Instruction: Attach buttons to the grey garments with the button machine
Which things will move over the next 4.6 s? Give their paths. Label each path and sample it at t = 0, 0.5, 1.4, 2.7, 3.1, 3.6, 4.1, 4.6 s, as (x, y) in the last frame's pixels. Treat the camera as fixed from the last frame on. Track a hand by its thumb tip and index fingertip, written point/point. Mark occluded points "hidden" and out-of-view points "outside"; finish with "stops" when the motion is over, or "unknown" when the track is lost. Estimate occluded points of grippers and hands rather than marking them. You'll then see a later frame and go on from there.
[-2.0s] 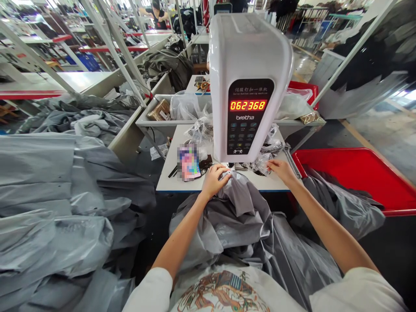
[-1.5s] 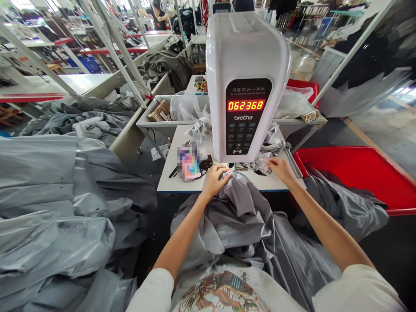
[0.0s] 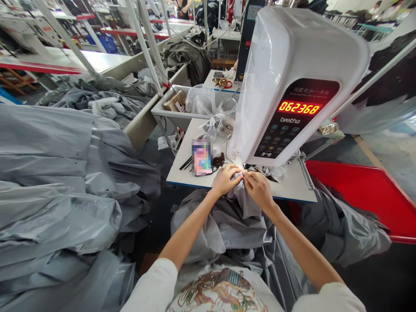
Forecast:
right hand: (245, 179)/(240, 172) (244, 173)/(243, 174) (266, 166)/(261, 164) (265, 166)/(266, 168) (263, 166)/(264, 167) (246, 174)/(246, 175) stops

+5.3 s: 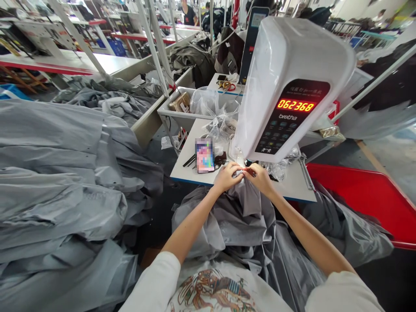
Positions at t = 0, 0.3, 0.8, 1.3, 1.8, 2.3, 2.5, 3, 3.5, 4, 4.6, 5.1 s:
grey garment: (239, 219) (240, 223) (235, 228) (230, 225) (229, 225) (230, 227) (231, 228) (234, 230) (238, 235) (252, 236) (260, 240) (257, 235)
small metal snap button: hidden hidden hidden hidden hidden hidden hidden hidden hidden (260, 213) (267, 232) (264, 234)
left hand: (243, 175)/(244, 170) (244, 175)/(244, 171) (244, 176)/(243, 171) (244, 176)/(243, 171) (243, 176)/(243, 171) (242, 176)/(242, 170) (243, 176)/(242, 170) (238, 175)/(233, 176) (241, 185)/(235, 188) (256, 206)/(248, 210) (263, 227)/(257, 234) (264, 229)/(257, 236)
right hand: (243, 172)/(244, 172) (247, 171)/(247, 168) (250, 171)/(251, 176) (250, 170)/(251, 175) (250, 170)/(251, 176) (250, 170)/(251, 177) (250, 170)/(252, 177) (255, 171)/(255, 177) (252, 188)/(253, 193) (270, 209)/(270, 208) (276, 225)/(273, 231) (269, 229)/(266, 234)

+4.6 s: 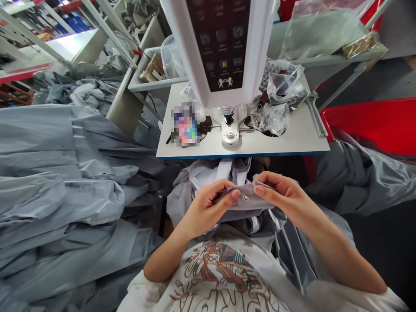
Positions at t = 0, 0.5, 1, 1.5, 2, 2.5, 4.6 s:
small metal snap button: (246, 197) (244, 199) (244, 202) (246, 208) (247, 213) (251, 225) hidden
left hand: (240, 192)/(237, 200) (242, 193)/(238, 202) (240, 194)/(236, 204) (245, 202)/(239, 213) (242, 204)/(237, 217) (230, 222)/(228, 231) (180, 185)/(174, 175)
right hand: (255, 187)/(256, 193) (248, 193)/(250, 198) (248, 195)/(253, 203) (247, 206)/(256, 210) (249, 210)/(260, 216) (278, 222)/(282, 239) (270, 177)/(268, 178)

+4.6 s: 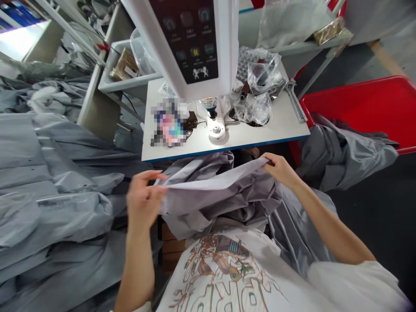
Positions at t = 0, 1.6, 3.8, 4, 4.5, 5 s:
grey garment: (228, 198) (254, 218) (223, 205) (224, 205) (219, 205) (214, 209)
left hand: (170, 184)/(162, 175) (265, 230)/(272, 192) (242, 248)/(245, 244) (245, 250)/(247, 245) (236, 244)/(239, 238) (220, 249)/(224, 245)
right hand: (259, 165)/(257, 166) (329, 236)/(310, 232) unknown

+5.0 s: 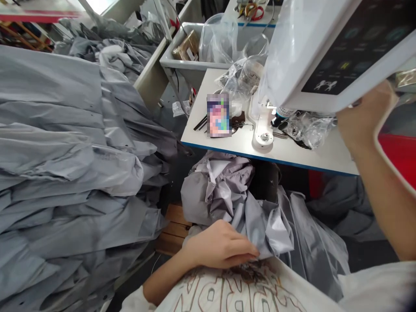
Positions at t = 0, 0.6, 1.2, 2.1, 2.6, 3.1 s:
grey garment: (250, 217) (244, 206) (247, 197) (248, 182) (245, 185) (244, 184)
left hand: (254, 260)/(255, 257) (258, 249)/(261, 248) (269, 167)/(268, 170) (259, 129)/(256, 132) (257, 130)/(258, 127) (266, 140)/(267, 133)
right hand: (333, 100)/(334, 100) (268, 135)/(268, 136) (273, 160)/(264, 159) (272, 131)/(272, 134) (273, 132)/(272, 135) (276, 135)/(274, 135)

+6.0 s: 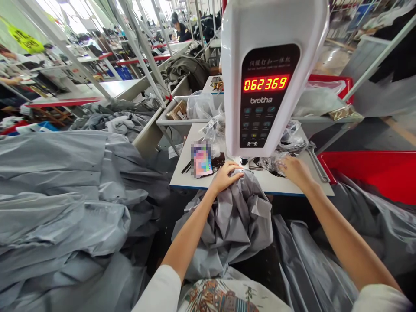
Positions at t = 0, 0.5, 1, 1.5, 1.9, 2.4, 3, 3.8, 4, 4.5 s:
right hand: (281, 165)/(280, 165) (279, 166)/(279, 166) (292, 168)/(292, 168) (291, 163)/(293, 163) (288, 165)/(290, 164) (246, 171)/(248, 174) (240, 169)/(243, 170) (269, 157)/(269, 158) (269, 158)/(267, 159) (264, 162)/(261, 162)

